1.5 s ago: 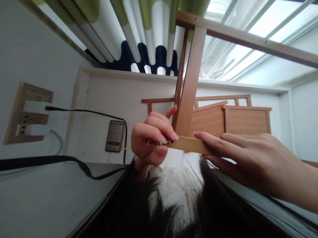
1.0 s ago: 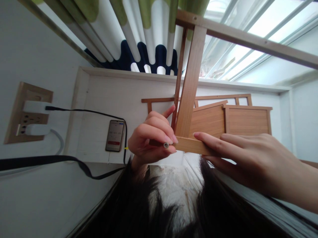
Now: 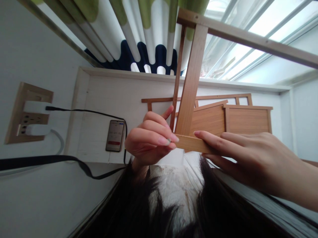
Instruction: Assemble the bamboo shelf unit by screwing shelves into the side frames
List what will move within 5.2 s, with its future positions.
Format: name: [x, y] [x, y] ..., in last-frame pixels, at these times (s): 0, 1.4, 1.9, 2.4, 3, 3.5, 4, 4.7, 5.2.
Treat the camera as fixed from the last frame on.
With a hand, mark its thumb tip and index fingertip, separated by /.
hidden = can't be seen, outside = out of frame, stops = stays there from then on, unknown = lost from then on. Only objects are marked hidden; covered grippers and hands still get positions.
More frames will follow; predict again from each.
bamboo ladder-like side frame: [192, 82] [191, 81] [191, 81] [190, 83] [188, 81] [180, 83] [180, 88] [171, 103] [188, 84]
bamboo shelf panel: [178, 76] hidden [176, 74] [174, 74] [166, 69] [157, 71] [158, 81] [152, 86] [162, 75]
silver screw: [169, 142] hidden hidden hidden [166, 141] [165, 140] [167, 141] [170, 136] hidden
right hand: [214, 157]/[200, 135] [214, 155]/[200, 134] [213, 155]/[200, 134] [212, 156]/[199, 134] [209, 156]/[196, 135] [204, 159]/[191, 135] [202, 161]/[190, 138] [194, 155]/[183, 131] [186, 150]/[173, 135]

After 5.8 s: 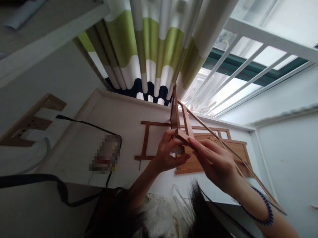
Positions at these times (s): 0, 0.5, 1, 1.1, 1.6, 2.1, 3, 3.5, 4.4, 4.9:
bamboo ladder-like side frame: [187, 122] [195, 125] [199, 123] [199, 123] [199, 124] [195, 130] [189, 126] [188, 125] [192, 128] [184, 123]
bamboo shelf panel: [174, 112] [176, 120] [178, 119] [178, 119] [176, 120] [175, 123] [175, 116] [174, 115] [180, 121] [176, 115]
left hand: [191, 157]/[188, 144] [196, 158]/[193, 143] [199, 158]/[195, 143] [198, 158]/[196, 143] [197, 162]/[195, 145] [189, 179]/[186, 157] [185, 159]/[187, 156] [185, 156]/[183, 157] [191, 163]/[188, 164] [179, 152]/[180, 157]
right hand: [199, 156]/[191, 141] [208, 160]/[202, 146] [208, 159]/[204, 147] [209, 158]/[204, 146] [208, 160]/[199, 151] [205, 172]/[189, 157] [195, 167]/[177, 155] [189, 174]/[177, 158] [195, 86]/[199, 99] [189, 87]/[189, 97]

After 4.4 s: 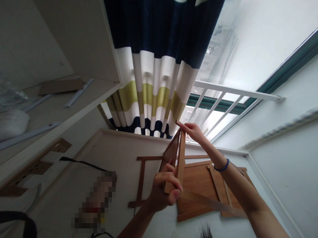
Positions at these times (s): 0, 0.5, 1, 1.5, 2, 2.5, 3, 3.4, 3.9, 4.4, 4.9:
bamboo ladder-like side frame: [181, 159] [176, 155] [175, 150] [176, 153] [176, 154] [178, 154] [178, 156] [180, 159] stops
bamboo shelf panel: [170, 153] [167, 149] [167, 150] [167, 149] [166, 149] [167, 149] [167, 151] [168, 163] [168, 164] stops
left hand: [181, 191]/[181, 193] [172, 182]/[173, 188] [169, 180]/[173, 182] [160, 189]/[167, 174] [178, 191]/[174, 174] [181, 195]/[177, 175] [179, 196]/[173, 171] [141, 195]/[142, 193] [137, 214]/[132, 216] [135, 220]/[130, 219] [132, 219]/[128, 220]
right hand: [181, 124]/[186, 133] [177, 125]/[179, 131] [176, 202]/[176, 179] [182, 194]/[170, 182] [186, 194]/[174, 182] [187, 195]/[177, 180] [188, 194]/[178, 180] [192, 196]/[182, 182] stops

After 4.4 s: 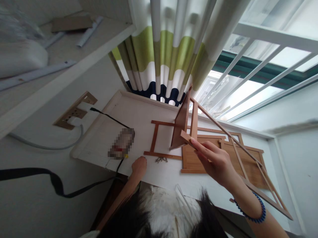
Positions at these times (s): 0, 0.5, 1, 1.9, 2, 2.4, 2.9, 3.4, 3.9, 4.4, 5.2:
bamboo ladder-like side frame: [194, 121] [195, 121] [194, 120] [192, 116] [191, 116] [192, 106] [192, 111] [195, 115] [196, 116] [196, 110] [191, 109]
bamboo shelf panel: [181, 123] [181, 124] [180, 124] [178, 114] [177, 114] [177, 110] [177, 109] [180, 111] [178, 108] [178, 106] [177, 105]
metal Allen key: [148, 151] [147, 140] [144, 113] [186, 120] [187, 121] hidden hidden hidden hidden hidden hidden
left hand: [147, 162]/[144, 161] [145, 161]/[142, 161] [151, 129]/[157, 122] [198, 141]/[187, 142] [199, 142]/[188, 142] [198, 141]/[185, 142] [196, 153]/[186, 125] [194, 142]/[189, 139] [192, 140]/[185, 139] [191, 139]/[188, 136] [191, 140]/[189, 140]
right hand: [199, 154]/[192, 141] [199, 155]/[193, 141] [198, 154]/[191, 140] [206, 148]/[202, 133] [208, 137]/[199, 126] [176, 123]/[175, 125] [208, 139]/[197, 134] [227, 117]/[225, 121] [217, 116]/[217, 116] [228, 99]/[229, 101] [216, 93]/[217, 94]

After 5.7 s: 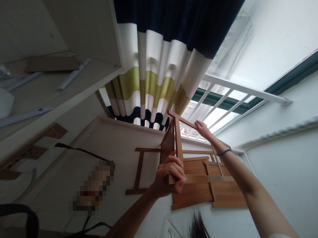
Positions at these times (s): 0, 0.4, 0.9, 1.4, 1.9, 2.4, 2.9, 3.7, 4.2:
bamboo shelf panel: [168, 142] [169, 143] [169, 144] [167, 147] [166, 148] [166, 147] [165, 148] stops
metal Allen key: hidden hidden [191, 180] [184, 179] [183, 180] [183, 179] [182, 180] stops
left hand: [184, 182]/[181, 183] [185, 180]/[182, 182] [189, 193]/[184, 181] [188, 198]/[183, 178] [182, 188]/[179, 176] [183, 187]/[179, 179] [183, 187]/[178, 179] [174, 188]/[176, 178] [178, 189]/[177, 178]
right hand: [192, 124]/[192, 124] [194, 122]/[195, 123] [195, 179]/[195, 183] [190, 181]/[189, 184] [189, 181]/[191, 185] [188, 180]/[186, 179] [188, 187]/[183, 182] [195, 190]/[181, 174] [190, 193]/[187, 187]

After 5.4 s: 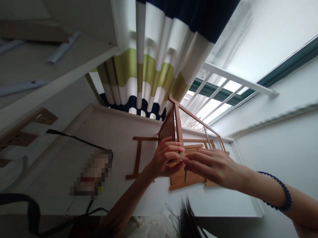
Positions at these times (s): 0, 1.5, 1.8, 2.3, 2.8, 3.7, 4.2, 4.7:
bamboo shelf panel: [167, 128] [175, 127] [174, 126] [172, 127] [171, 128] [167, 125] [168, 125] [169, 127]
metal Allen key: [185, 173] hidden [182, 140] [191, 143] [185, 157] [169, 149] [170, 148] [172, 150]
left hand: [182, 163]/[179, 160] [182, 162]/[177, 152] [184, 163]/[179, 157] [183, 162]/[178, 158] [183, 163]/[178, 158] [179, 163]/[173, 153] [181, 164]/[180, 157] [179, 164]/[177, 160]
right hand: [193, 170]/[182, 162] [187, 156]/[175, 147] [188, 151]/[179, 149] [192, 155]/[185, 150] [196, 168]/[189, 164] [173, 156]/[166, 145] [176, 155]/[166, 142] [197, 125]/[199, 117]

